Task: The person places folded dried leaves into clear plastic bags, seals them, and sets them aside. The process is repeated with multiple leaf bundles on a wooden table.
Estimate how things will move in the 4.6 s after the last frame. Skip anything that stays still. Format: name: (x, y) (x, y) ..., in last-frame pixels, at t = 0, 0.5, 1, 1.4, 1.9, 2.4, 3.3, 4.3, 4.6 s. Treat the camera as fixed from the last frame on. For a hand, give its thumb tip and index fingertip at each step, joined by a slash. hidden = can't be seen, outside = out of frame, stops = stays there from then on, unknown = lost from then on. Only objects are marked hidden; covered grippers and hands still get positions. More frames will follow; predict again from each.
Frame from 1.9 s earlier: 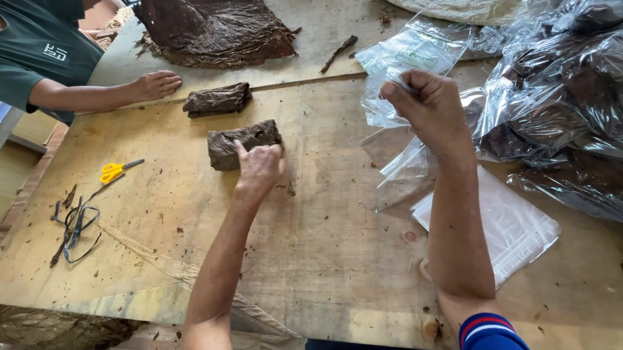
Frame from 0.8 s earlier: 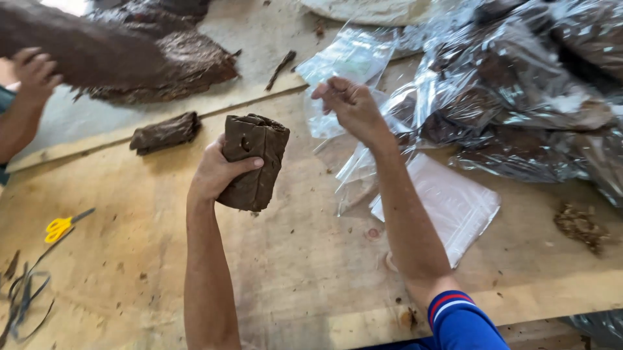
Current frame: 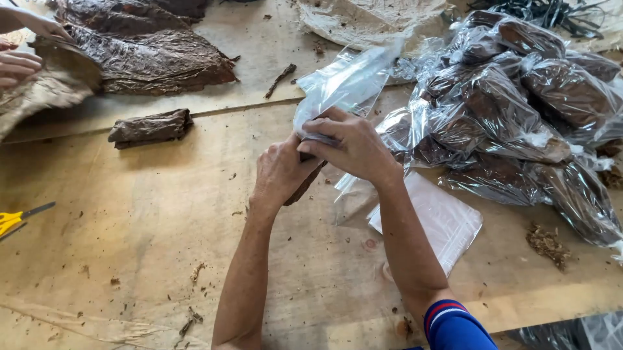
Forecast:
folded dried leaf bundle: (304, 173) (301, 175) (288, 164) (282, 152) (282, 145) (303, 161) (300, 160) (280, 152) (296, 136)
clear plastic bag: (341, 92) (323, 122) (304, 75) (266, 74) (259, 71) (283, 76) (281, 104) (279, 89) (298, 84)
left hand: (323, 161)/(309, 143) (322, 173)/(315, 116) (302, 160)/(280, 116) (293, 143)/(263, 110) (293, 130)/(257, 105) (316, 143)/(286, 117) (320, 148)/(296, 114) (277, 123)/(259, 124) (259, 127)/(254, 128)
right hand: (303, 143)/(299, 126) (307, 169)/(309, 131) (325, 140)/(332, 133) (309, 137)/(312, 141) (306, 125)/(314, 150) (303, 131)/(306, 113) (340, 97)/(333, 93) (265, 146)/(273, 134) (291, 117)/(296, 116)

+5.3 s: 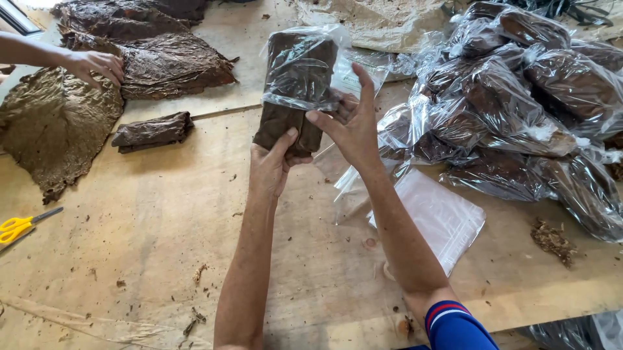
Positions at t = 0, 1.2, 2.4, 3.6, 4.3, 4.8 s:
folded dried leaf bundle: (296, 93) (297, 98) (281, 108) (301, 105) (341, 85) (252, 172)
clear plastic bag: (302, 68) (295, 89) (280, 111) (287, 123) (298, 83) (233, 159)
left hand: (296, 131)/(297, 126) (297, 136)/(289, 123) (291, 139)/(282, 135) (290, 142)/(258, 127) (264, 127)/(299, 107) (220, 123)/(221, 124)
right hand: (311, 113)/(353, 67) (280, 143)/(286, 111) (278, 195)/(277, 187) (328, 103)/(319, 93) (359, 90)/(348, 79) (351, 111)/(323, 80)

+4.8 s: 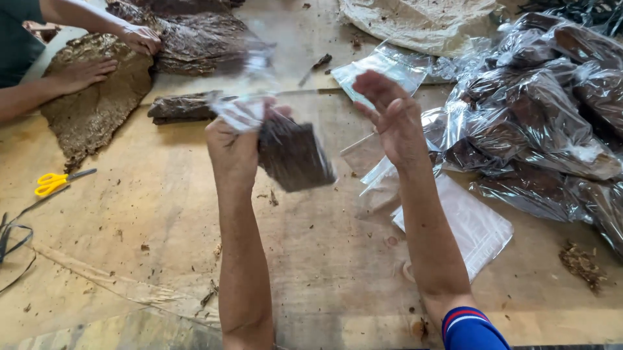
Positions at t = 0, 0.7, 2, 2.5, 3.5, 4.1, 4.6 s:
folded dried leaf bundle: (294, 154) (323, 202) (305, 179) (312, 175) (345, 248) (347, 262) (370, 276)
clear plastic bag: (277, 138) (324, 181) (314, 167) (315, 159) (355, 238) (345, 243) (369, 265)
left hand: (270, 101)/(272, 103) (308, 131)/(287, 97) (346, 156)/(322, 132) (338, 146)/(304, 119) (390, 201)/(391, 195) (320, 144)/(313, 141) (365, 227)/(385, 201)
right hand: (398, 106)/(370, 73) (318, 167)/(312, 164) (342, 125)/(321, 133) (322, 122)/(312, 126) (349, 241)/(328, 205) (343, 221)/(344, 220) (377, 209)/(363, 190)

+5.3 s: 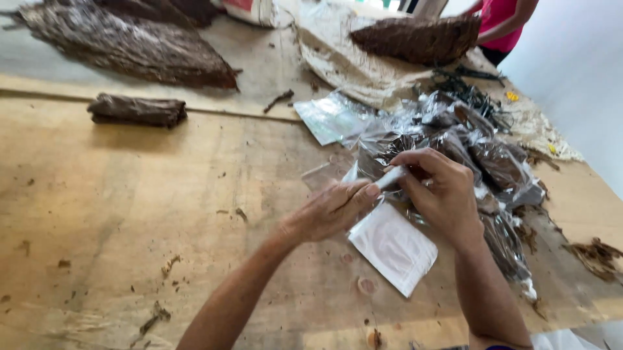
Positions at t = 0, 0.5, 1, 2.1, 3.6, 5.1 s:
folded dried leaf bundle: (378, 170) (352, 280) (330, 201) (302, 155) (304, 163) (317, 185)
clear plastic bag: (380, 175) (359, 275) (333, 196) (306, 147) (305, 155) (314, 178)
left hand: (374, 197)/(363, 211) (381, 237)/(384, 238) (331, 163)/(337, 157) (315, 151)/(316, 144) (316, 155)/(320, 138) (305, 175)/(285, 130)
right hand: (399, 176)/(394, 167) (398, 252)/(386, 260) (340, 171)/(343, 161) (321, 146)/(327, 141) (321, 143)/(310, 148) (313, 166)/(314, 167)

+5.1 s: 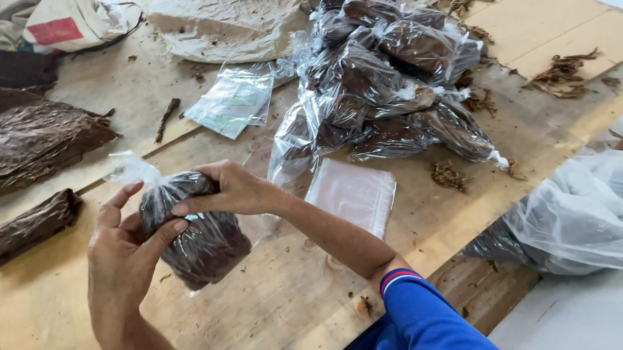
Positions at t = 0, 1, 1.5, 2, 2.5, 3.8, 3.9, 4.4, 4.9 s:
folded dried leaf bundle: (195, 230) (370, 40) stops
clear plastic bag: (190, 222) (369, 43) stops
clear plastic bag: (273, 165) (273, 165) (261, 180) (264, 169) (171, 193) (213, 212) (217, 228) (208, 230) (211, 249)
left hand: (182, 223)/(136, 184) (190, 248)/(168, 205) (284, 196)/(261, 168) (230, 145)/(231, 157) (122, 166)/(117, 154) (187, 184)/(172, 197) (182, 192)/(157, 203) (162, 195)/(110, 171) (228, 190)/(190, 162)
right hand: (180, 211)/(191, 203) (282, 110)/(276, 117) (515, 312)/(502, 253) (457, 251)/(460, 249) (196, 259)/(171, 197) (250, 131)/(255, 124) (248, 137)/(252, 129) (260, 120)/(260, 119) (227, 184)/(207, 166)

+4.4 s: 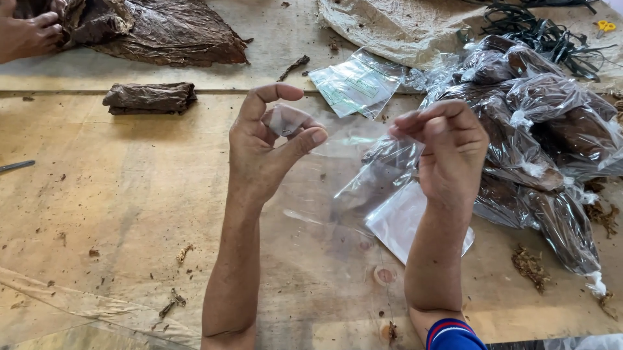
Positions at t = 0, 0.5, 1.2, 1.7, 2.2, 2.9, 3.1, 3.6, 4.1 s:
clear plastic bag: (336, 185) (336, 203) (343, 197) (335, 188) (336, 188) (331, 200) (330, 205) (329, 201) (340, 189)
left hand: (324, 135)/(296, 92) (371, 162)/(364, 121) (356, 143)/(356, 150) (349, 132)/(348, 131) (352, 129)/(351, 132) (349, 125)/(353, 127) (353, 127)/(355, 127) (350, 128)/(347, 126) (338, 121)/(333, 138)
right hand: (434, 118)/(426, 117) (370, 156)/(364, 131) (364, 148)/(366, 160) (371, 141)/(366, 138) (362, 134)/(360, 143) (349, 141)/(363, 138) (352, 132)/(359, 143) (340, 144)/(351, 142) (349, 159)/(350, 155)

